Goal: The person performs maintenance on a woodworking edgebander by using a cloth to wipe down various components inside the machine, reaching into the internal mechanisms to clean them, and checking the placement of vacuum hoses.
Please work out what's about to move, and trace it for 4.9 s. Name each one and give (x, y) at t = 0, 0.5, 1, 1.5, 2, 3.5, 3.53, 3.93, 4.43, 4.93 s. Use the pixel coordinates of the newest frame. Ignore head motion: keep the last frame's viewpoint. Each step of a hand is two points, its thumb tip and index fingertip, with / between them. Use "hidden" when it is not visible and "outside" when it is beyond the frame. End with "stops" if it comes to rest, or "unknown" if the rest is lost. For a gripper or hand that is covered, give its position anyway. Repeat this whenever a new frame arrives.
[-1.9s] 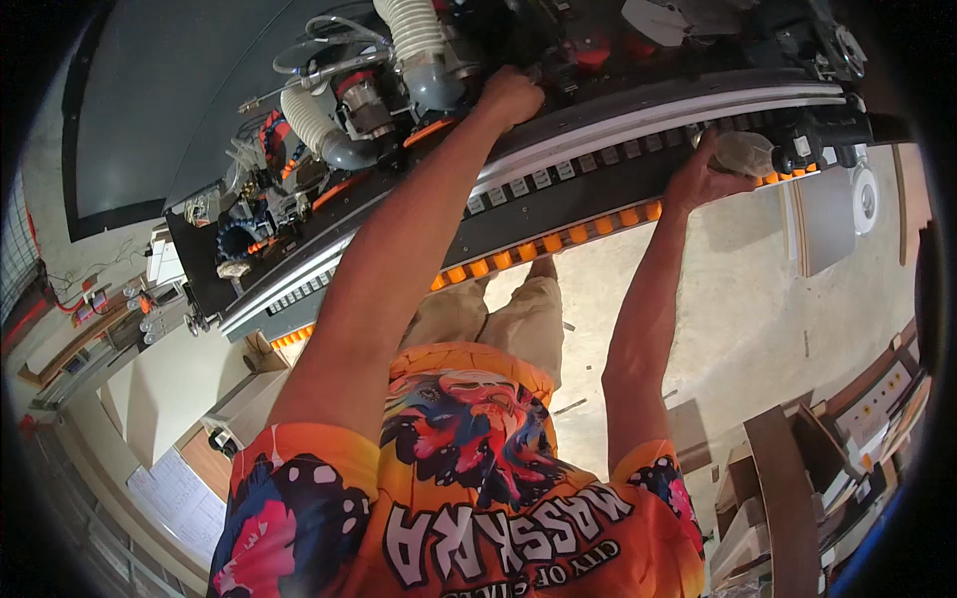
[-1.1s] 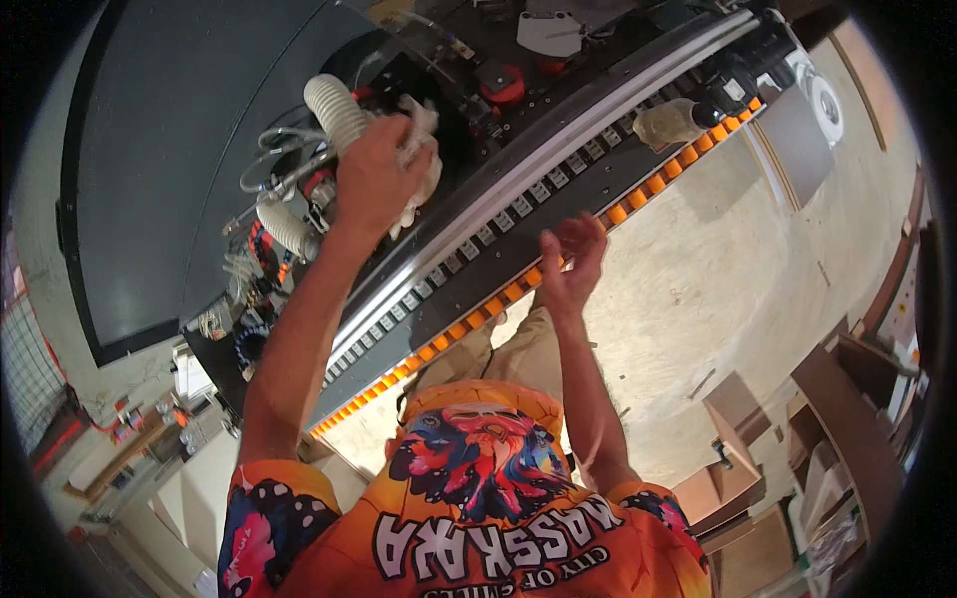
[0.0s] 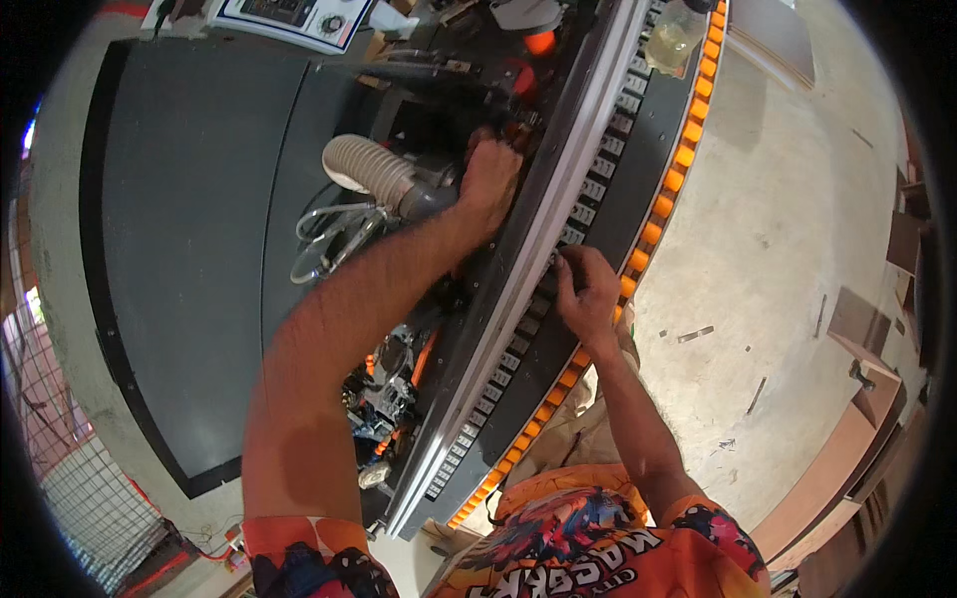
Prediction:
stained white cloth: hidden hidden hidden hidden hidden (398, 154) (407, 144) (475, 122) (482, 116) hidden
left hand: (506, 178)/(507, 165) (509, 151)/(507, 141) (504, 141)/(501, 130) (507, 152)/(501, 138) (507, 141)/(500, 129) (489, 116)/(464, 108) (493, 115)/(469, 108) (528, 140)/(523, 122) (514, 155)/(513, 152) (512, 115)/(509, 115)
right hand: (568, 261)/(570, 253) (573, 245)/(576, 243) (567, 246)/(572, 244) (568, 248)/(573, 244) (569, 248)/(572, 244) (564, 248)/(568, 248) (563, 248)/(567, 248) (563, 245)/(568, 244) (564, 248)/(569, 250) (558, 243)/(563, 242)

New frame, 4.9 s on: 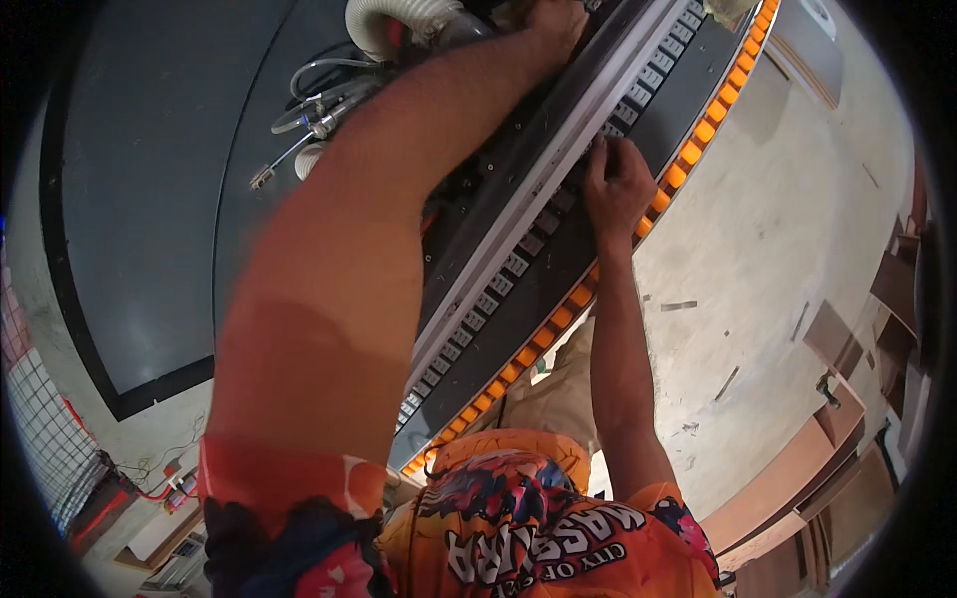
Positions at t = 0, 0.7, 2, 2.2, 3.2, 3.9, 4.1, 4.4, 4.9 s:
left hand: (563, 30)/(558, 31) (531, 32)/(526, 29) (548, 48)/(545, 50) (518, 9)/(513, 7) (557, 46)/(541, 44) (561, 48)/(540, 39) (564, 47)/(546, 38) (566, 45)/(544, 37) (527, 37)/(513, 42)
right hand: (602, 143)/(606, 144) (592, 149)/(598, 149) (592, 150)/(595, 146) (600, 151)/(603, 148) (593, 160)/(597, 154) stops

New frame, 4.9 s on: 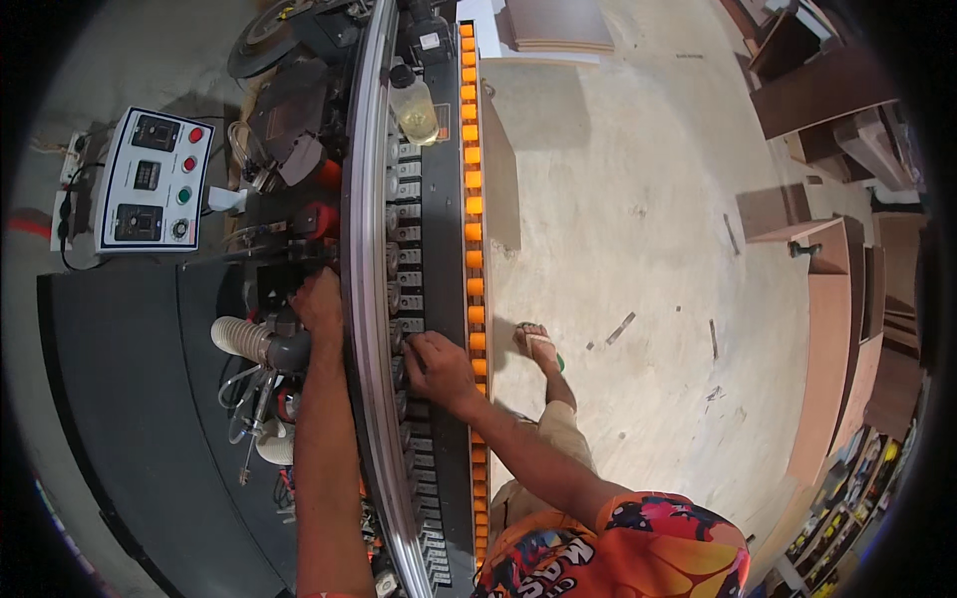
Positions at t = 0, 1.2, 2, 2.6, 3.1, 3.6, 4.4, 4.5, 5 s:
stained white cloth: hidden hidden (319, 435) (378, 292) (370, 310) (372, 327) (363, 299) (364, 300) (345, 311)
left hand: (328, 273)/(323, 281) (328, 267)/(318, 270) (324, 462)/(304, 454) (382, 470)/(363, 457) (356, 338)/(367, 347) (364, 338)/(364, 355) (373, 311)/(392, 329) (377, 314)/(395, 331) (366, 302)/(383, 321)
right hand: (410, 348)/(415, 346) (416, 342)/(420, 338) (379, 428)/(369, 412) (349, 268)/(353, 263) (341, 276)/(344, 292) (334, 290)/(337, 315) (318, 277)/(331, 301) (319, 277)/(332, 301) (333, 279)/(342, 295)

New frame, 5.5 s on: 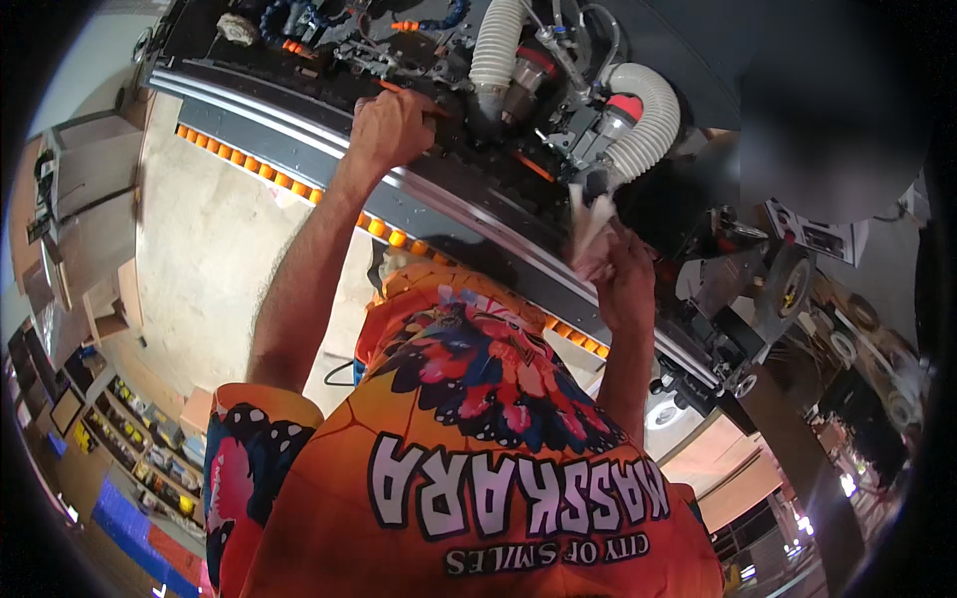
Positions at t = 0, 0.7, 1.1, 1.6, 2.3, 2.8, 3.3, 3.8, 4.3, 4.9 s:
stained white cloth: (591, 235) (540, 201) (495, 165) (454, 137) (438, 135) (438, 124) (524, 145) hidden hidden (570, 205)
left hand: (428, 121)/(434, 107) (486, 78)/(488, 71) (496, 98)/(510, 80) (484, 102)/(497, 87) (466, 89)/(483, 77) (469, 90)/(485, 75) (477, 104)/(492, 86) (479, 107)/(497, 85) (472, 101)/(489, 79) (478, 108)/(491, 87)
right hand: (616, 233)/(603, 215) (570, 208)/(590, 202) (503, 120)/(495, 117) (514, 124)/(491, 105) (499, 106)/(494, 122) (505, 116)/(480, 90) (533, 178)/(541, 146) (505, 167)/(511, 155) (508, 158)/(512, 162) (587, 197)/(608, 204)

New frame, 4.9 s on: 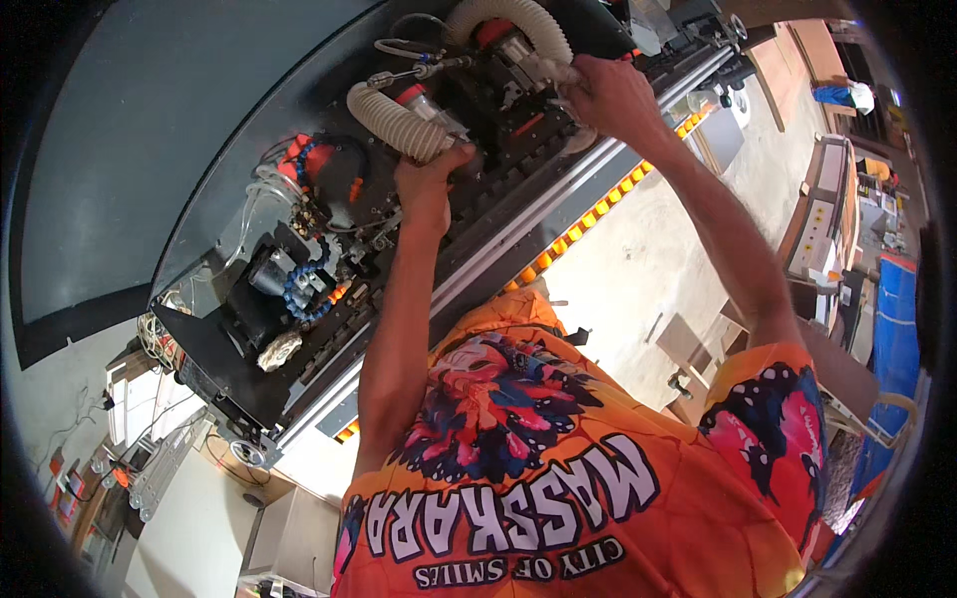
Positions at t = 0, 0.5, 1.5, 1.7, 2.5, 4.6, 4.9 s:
stained white cloth: (571, 108) (482, 191) (449, 193) (442, 201) (476, 208) hidden hidden
left hand: (467, 152)/(441, 137) (452, 149)/(431, 131) (455, 152)/(435, 135) (436, 151)/(418, 136) (462, 155)/(441, 139) (483, 153)/(442, 139) (477, 151)/(434, 133)
right hand: (570, 92)/(576, 79) (471, 185)/(474, 177) (449, 177)/(456, 167) (434, 150)/(445, 152) (468, 131)/(465, 141) (516, 131)/(499, 145) (506, 126)/(491, 136)

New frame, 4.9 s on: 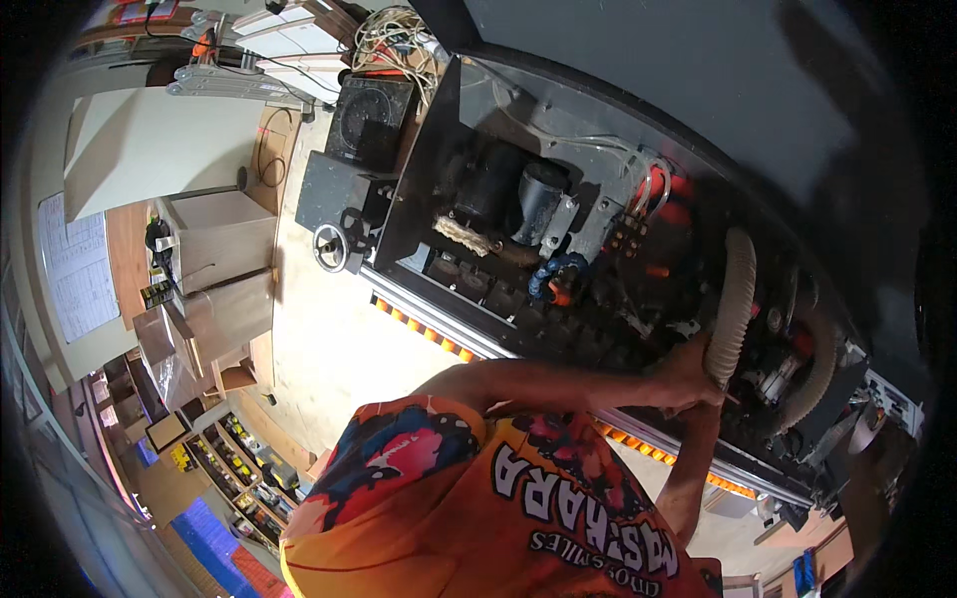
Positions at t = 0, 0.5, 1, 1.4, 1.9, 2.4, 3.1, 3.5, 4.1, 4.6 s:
stained white cloth: hidden hidden hidden hidden hidden hidden hidden (676, 398) (729, 427) (719, 384)
left hand: (718, 401)/(723, 340) (719, 400)/(724, 332) (721, 401)/(725, 330) (718, 401)/(722, 335) (719, 401)/(724, 326) (726, 400)/(723, 323) (722, 401)/(726, 333) (718, 392)/(726, 358) (721, 363)/(720, 340) (668, 368)/(683, 341)
right hand: (726, 375)/(713, 357) (728, 382)/(715, 367) (738, 383)/(719, 366) (739, 385)/(721, 368) (735, 379)/(724, 363) (721, 387)/(728, 375) (722, 372)/(731, 362) (706, 368)/(708, 353) (735, 425)/(740, 418) (715, 347)/(735, 319)

